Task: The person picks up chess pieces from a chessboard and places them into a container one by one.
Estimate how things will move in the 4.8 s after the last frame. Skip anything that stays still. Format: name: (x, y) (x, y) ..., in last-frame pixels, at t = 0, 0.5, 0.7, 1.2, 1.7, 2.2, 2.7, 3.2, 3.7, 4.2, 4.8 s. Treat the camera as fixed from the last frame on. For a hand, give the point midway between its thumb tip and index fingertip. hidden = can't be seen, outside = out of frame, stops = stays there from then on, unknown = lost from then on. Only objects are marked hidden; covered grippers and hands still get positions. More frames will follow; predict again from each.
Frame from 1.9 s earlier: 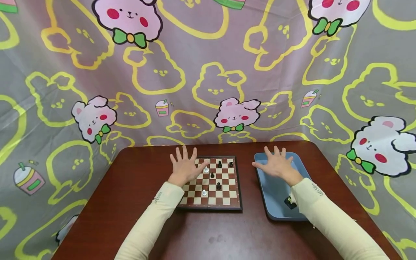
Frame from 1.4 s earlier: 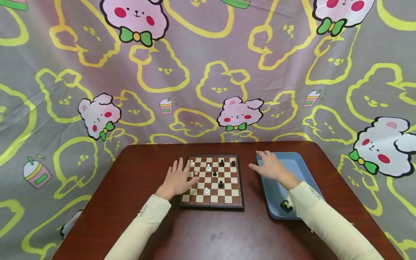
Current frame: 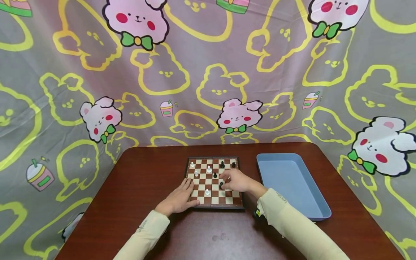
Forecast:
black chess pawn: (221, 186) (221, 186) (221, 185) (221, 185) (221, 185) (221, 182) (222, 176) (233, 169) (243, 163) (252, 159) (260, 158)
right hand: (221, 183) (219, 185) (218, 186) (219, 187) (219, 188) (219, 184) (221, 177) (231, 170) (241, 164) (250, 161) (257, 159)

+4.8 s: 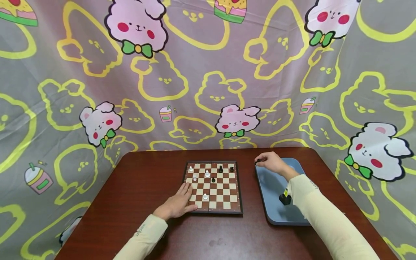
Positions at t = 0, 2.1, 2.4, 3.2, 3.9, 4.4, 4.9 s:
black chess pawn: (257, 162) (265, 168) stops
right hand: (255, 163) (264, 168) (266, 166) (253, 163) (235, 167) (227, 172) (219, 176)

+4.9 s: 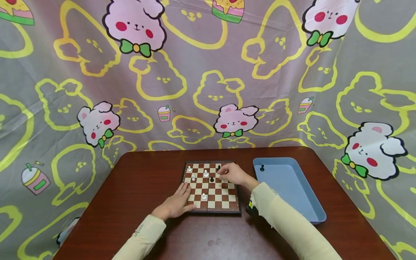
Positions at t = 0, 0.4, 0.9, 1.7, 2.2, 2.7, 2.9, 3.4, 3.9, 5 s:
black chess pawn: (212, 180) (212, 180) (212, 180) (211, 179) (211, 179) (212, 175) (215, 174) (219, 170) (223, 167) (238, 162)
right hand: (218, 176) (215, 178) (211, 178) (210, 179) (210, 179) (211, 177) (213, 175) (218, 171) (223, 167) (238, 163)

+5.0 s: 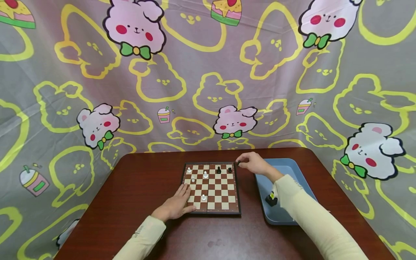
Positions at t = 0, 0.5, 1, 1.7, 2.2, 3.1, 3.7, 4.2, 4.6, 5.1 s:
black chess pawn: (238, 163) (247, 162) (256, 164) (263, 166) (268, 168) (268, 172) stops
right hand: (237, 164) (246, 162) (255, 163) (264, 165) (267, 168) (269, 174) (267, 170) (257, 166) (247, 165) (237, 166)

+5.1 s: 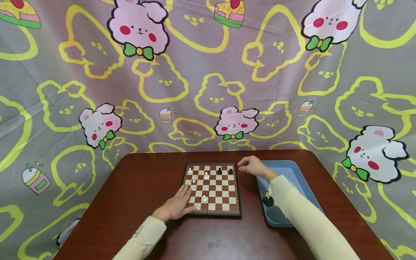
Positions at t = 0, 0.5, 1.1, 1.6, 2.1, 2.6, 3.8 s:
right hand: (239, 167) (234, 170) (231, 171) (230, 172) (229, 173) (230, 172) (230, 169)

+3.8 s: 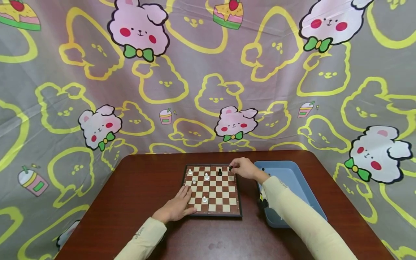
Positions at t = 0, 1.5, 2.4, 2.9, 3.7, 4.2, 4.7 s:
black chess rook: (231, 168) (257, 164) (271, 168) (277, 171) (277, 174) stops
right hand: (230, 169) (256, 164) (271, 170) (277, 174) (279, 175) (274, 171) (261, 168)

